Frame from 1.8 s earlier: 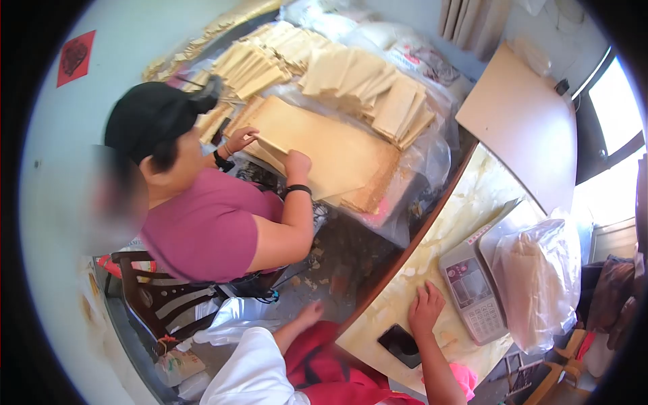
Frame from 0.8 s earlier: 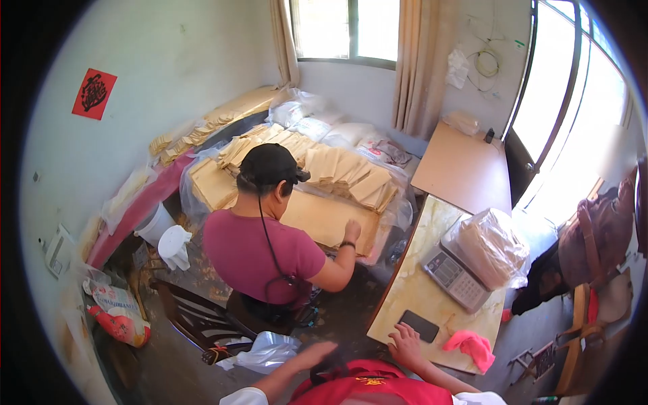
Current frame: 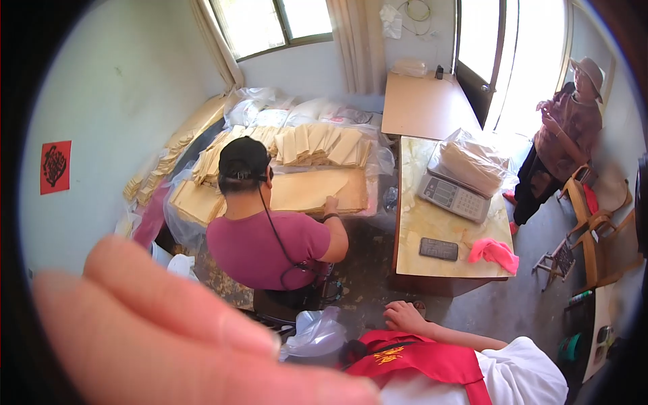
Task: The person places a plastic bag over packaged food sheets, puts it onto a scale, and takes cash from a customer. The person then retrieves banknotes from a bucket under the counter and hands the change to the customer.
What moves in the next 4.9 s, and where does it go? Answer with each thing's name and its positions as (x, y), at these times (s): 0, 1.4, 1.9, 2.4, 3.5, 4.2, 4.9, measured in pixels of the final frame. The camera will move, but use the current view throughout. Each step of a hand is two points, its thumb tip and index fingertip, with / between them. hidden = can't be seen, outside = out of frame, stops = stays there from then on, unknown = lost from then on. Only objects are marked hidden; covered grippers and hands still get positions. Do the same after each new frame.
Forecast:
right hand: (387, 326)/(386, 317) (447, 308)/(445, 302) unknown

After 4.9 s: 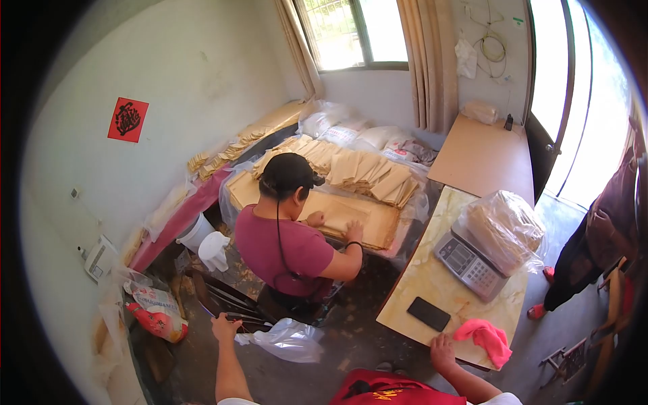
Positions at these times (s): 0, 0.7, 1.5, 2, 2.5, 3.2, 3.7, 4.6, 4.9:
right hand: (435, 351)/(437, 337) (434, 350)/(437, 337) (432, 351)/(436, 338) (432, 350)/(436, 338) (432, 351)/(436, 337) (432, 351)/(436, 337) (432, 350)/(436, 337) (400, 332)/(404, 333) unknown

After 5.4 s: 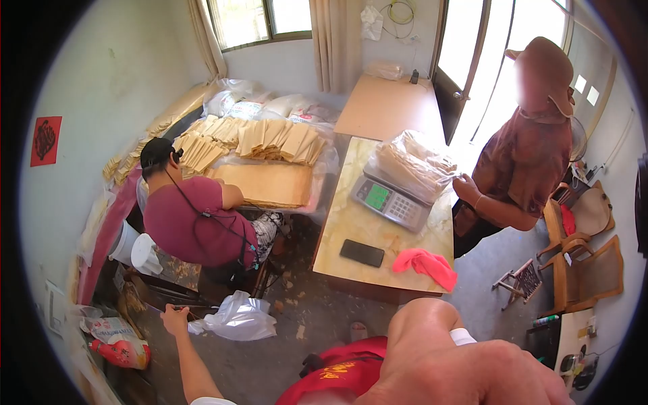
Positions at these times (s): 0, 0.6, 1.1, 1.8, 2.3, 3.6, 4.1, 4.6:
left hand: (186, 311)/(173, 308) (186, 311)/(172, 308) (185, 311)/(169, 306) (303, 390)/(295, 384) (308, 386)/(303, 382) (315, 379)/(309, 374) (318, 368)/(311, 362) (320, 354)/(312, 348)

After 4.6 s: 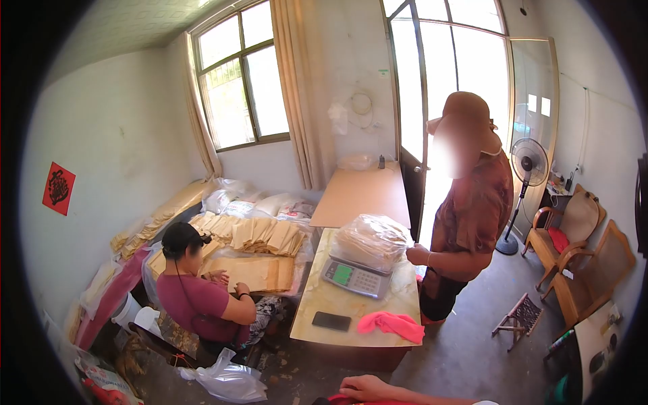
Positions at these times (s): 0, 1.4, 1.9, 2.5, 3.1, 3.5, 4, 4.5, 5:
left hand: (295, 404)/(290, 400) (290, 400)/(285, 396) (286, 397)/(282, 394) (204, 362)/(200, 360) (164, 339)/(159, 338) (172, 348)/(167, 346) (175, 353)/(170, 351) stops
right hand: (342, 392)/(343, 389) (335, 394)/(337, 393) (322, 391)/(325, 390) (303, 370)/(309, 371) (364, 348)/(366, 347) stops

